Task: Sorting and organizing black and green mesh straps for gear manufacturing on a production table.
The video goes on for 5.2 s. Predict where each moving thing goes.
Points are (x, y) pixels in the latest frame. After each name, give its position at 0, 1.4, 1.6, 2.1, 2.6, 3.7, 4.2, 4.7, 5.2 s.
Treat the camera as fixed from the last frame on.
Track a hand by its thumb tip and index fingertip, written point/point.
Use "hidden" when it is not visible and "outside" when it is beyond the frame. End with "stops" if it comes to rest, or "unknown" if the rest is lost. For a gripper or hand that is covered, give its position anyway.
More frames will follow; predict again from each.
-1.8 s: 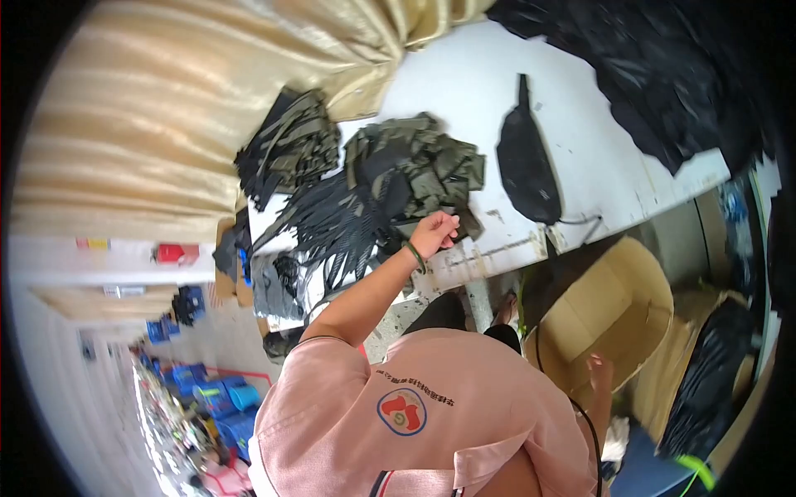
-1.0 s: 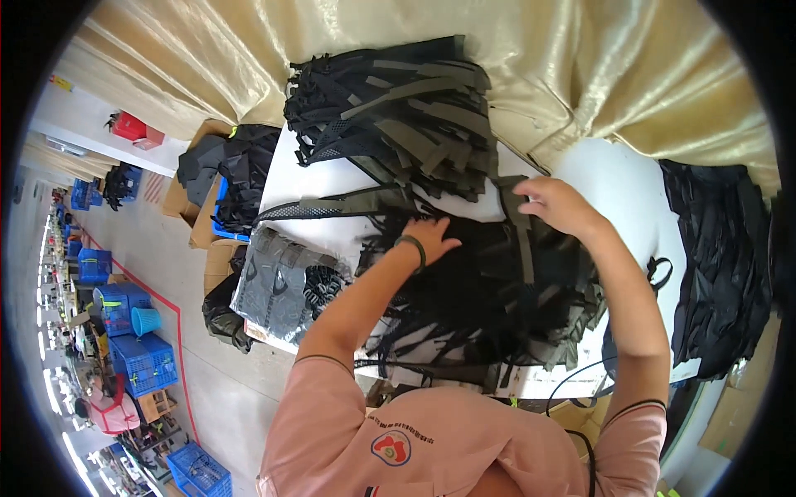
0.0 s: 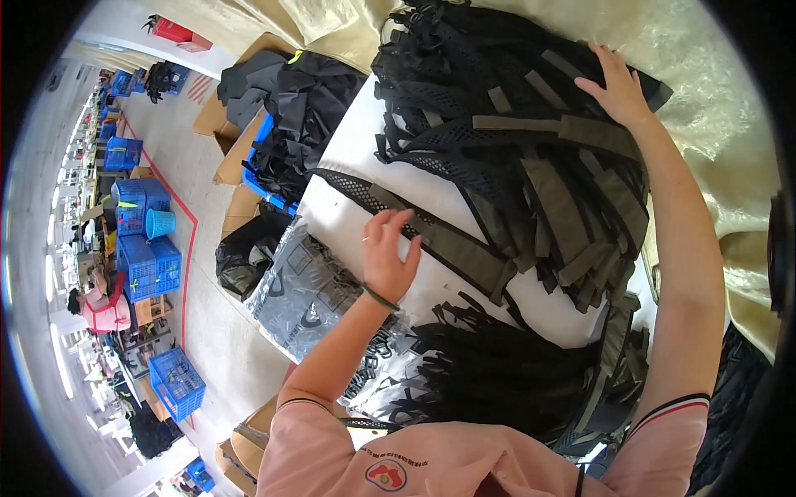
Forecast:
bundle of black and green mesh straps: (516, 149) (506, 200) (501, 201) (481, 208) (474, 212) (479, 201) (771, 297) (708, 468) outside
left hand: (416, 236)/(398, 210) (462, 213)/(489, 213) (457, 217)/(486, 216) (430, 259)/(462, 239) (430, 260)/(462, 241) (479, 295)/(514, 265) unknown
right hand: (582, 78)/(594, 45) (544, 113)/(551, 105) (528, 130)/(549, 119) (495, 129)/(507, 141) (479, 153)/(512, 161) (573, 156)/(562, 106) unknown

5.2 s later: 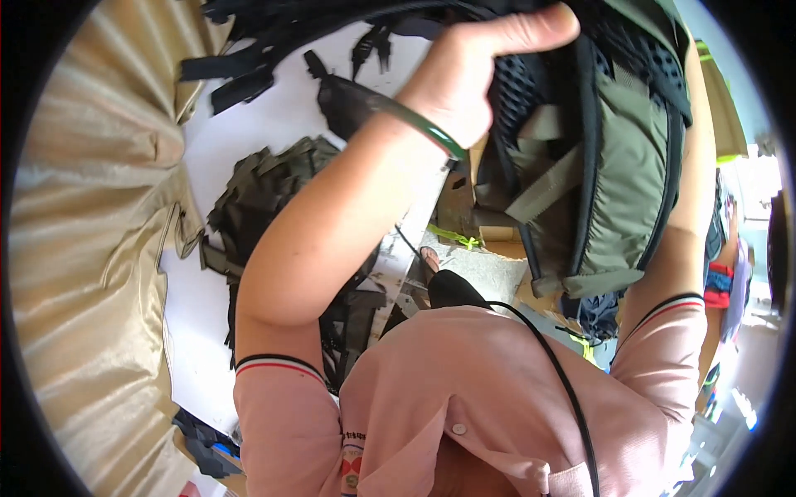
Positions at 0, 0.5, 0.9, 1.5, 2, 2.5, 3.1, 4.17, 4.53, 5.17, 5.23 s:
bundle of black and green mesh straps: (572, 99) (578, 162) (506, 184) (489, 200) stops
left hand: (580, 24)/(586, 19) (603, 189)/(605, 177) (512, 190)/(483, 187) (346, 238)/(371, 228) (316, 316)/(309, 309) (349, 344)/(344, 319) (339, 333)/(333, 311) (366, 379)/(361, 379) (395, 384)/(393, 387) (380, 388)/(382, 385) (360, 389)/(363, 387)
right hand: (658, 99)/(643, 96) (632, 162)/(622, 156) (538, 195)/(551, 188) (506, 252)/(507, 252) (477, 264)/(476, 263) (422, 285)/(421, 284) (457, 305)/(452, 301) (438, 277)/(439, 280) (411, 312)/(414, 314) (442, 281)/(444, 283) (443, 273)/(443, 273)

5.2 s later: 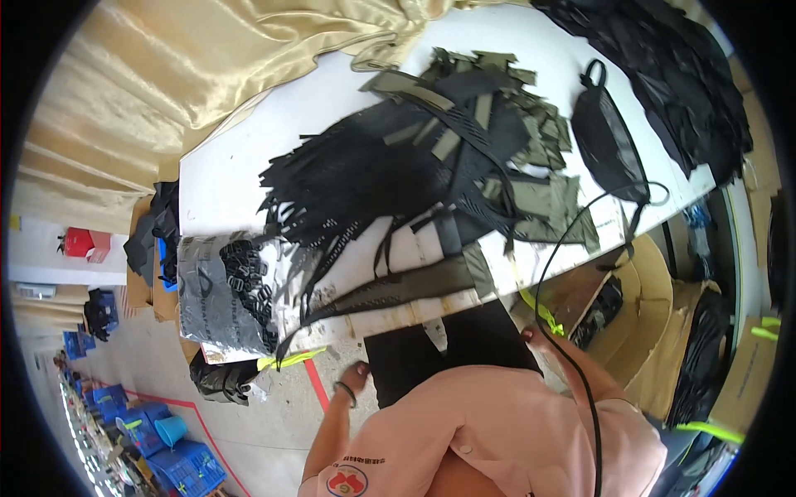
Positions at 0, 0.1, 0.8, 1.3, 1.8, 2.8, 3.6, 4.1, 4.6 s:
loose pile of black and green straps: (410, 155) (410, 155) (392, 122) stops
black waist bag: (607, 143) (607, 143) (607, 143) (607, 143) (607, 143) (698, 359) hidden hidden hidden
black and green mesh strap: (410, 285) (410, 285) (410, 285) (425, 263) (415, 241) (416, 232) (471, 322) (468, 344) (479, 303)
left hand: (369, 372)/(373, 371) (361, 358)/(365, 358) (443, 265)/(438, 235) (436, 268)/(430, 254) (416, 248)/(409, 241) (410, 231)/(395, 226) (457, 304)/(461, 286) (459, 321)/(461, 309) (473, 300)/(463, 298)
right hand: (525, 337)/(524, 340) (535, 331)/(534, 331) (461, 149)/(476, 121) (594, 353)/(539, 356) (691, 344)/(691, 314) (698, 380)/(700, 376) (608, 434)/(615, 432) (486, 312)/(484, 290) (478, 257)/(486, 257)

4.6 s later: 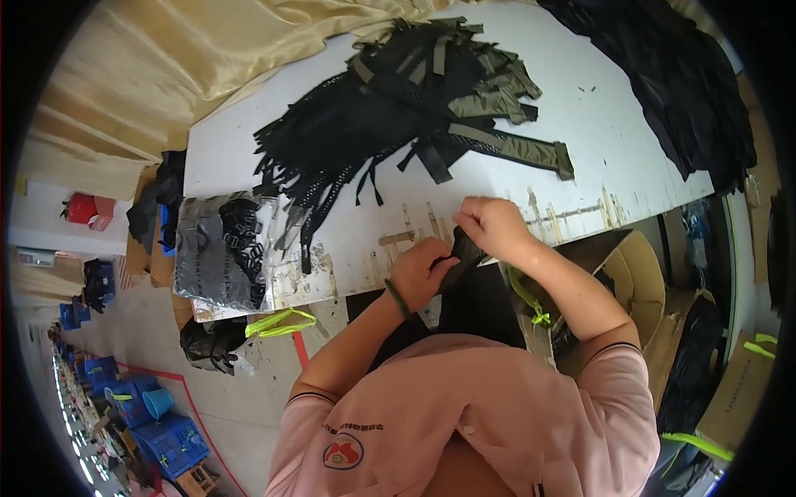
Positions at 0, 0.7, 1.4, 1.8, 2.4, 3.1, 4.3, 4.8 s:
black and green mesh strap: (458, 263) (438, 296) (473, 294) (460, 317) (503, 336) stops
black and green mesh strap: (500, 143) (500, 143) (500, 143) (505, 147) (457, 209) (503, 280) (510, 281) (483, 277)
left hand: (454, 264)/(445, 261) (433, 263)/(439, 253) (432, 326)/(422, 316) (412, 341)/(402, 327) (509, 246)/(508, 232) (507, 281)/(501, 272) (507, 255)/(520, 251) (502, 259)/(503, 253)
right hand: (462, 222)/(469, 224) (466, 285)/(454, 282) (514, 279)/(522, 283) (563, 159)/(579, 155) (536, 242)/(538, 238) (524, 260)/(520, 256) (535, 292)/(524, 280) (548, 255)/(555, 247)

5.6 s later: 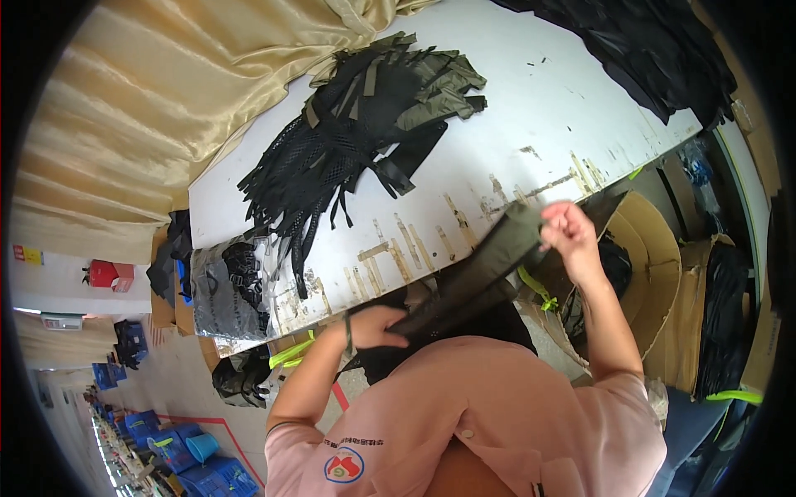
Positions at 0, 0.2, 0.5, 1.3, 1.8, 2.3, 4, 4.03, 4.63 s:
black and green mesh strap: (473, 273) (445, 321) (437, 315) (437, 315) (437, 315) (437, 315) hidden hidden hidden
black and green mesh strap: hidden hidden hidden (332, 115) (345, 118) (423, 268) (428, 304) (428, 307) (467, 306)
left hand: (407, 346)/(400, 335) (381, 364)/(375, 351) (373, 171)/(351, 140) (304, 153)/(292, 139) (316, 192)/(331, 175) (423, 270)/(415, 248) (433, 276)/(441, 269) (434, 277)/(442, 270) (458, 314)/(458, 285)
right hand: (539, 239)/(539, 223) (529, 296)/(526, 286) (432, 131)/(431, 99) (409, 168)/(412, 134) (416, 172)/(399, 174) (439, 232)/(437, 219) (462, 292)/(455, 288) (463, 292)/(459, 287) (504, 307)/(499, 288)

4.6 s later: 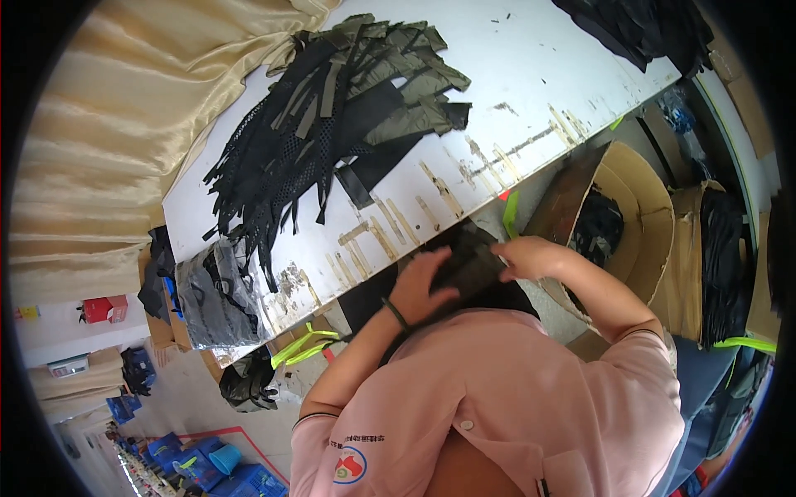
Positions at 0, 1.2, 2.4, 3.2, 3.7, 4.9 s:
black and green mesh strap: (460, 276) (444, 270) (444, 270) (444, 270) (444, 270) hidden
black and green mesh strap: hidden (384, 232) (312, 281) (365, 227) (396, 207) (396, 207)
left hand: (452, 287)/(448, 256) (412, 202)/(426, 201) (281, 292)/(299, 290) (298, 288)/(304, 288) (307, 284)/(307, 281) (352, 210)/(383, 202)
right hand: (498, 273)/(491, 254) (435, 190)/(434, 168) (491, 125)/(490, 126) (489, 140)/(485, 141) (505, 122)/(506, 113) (335, 354)/(323, 346)

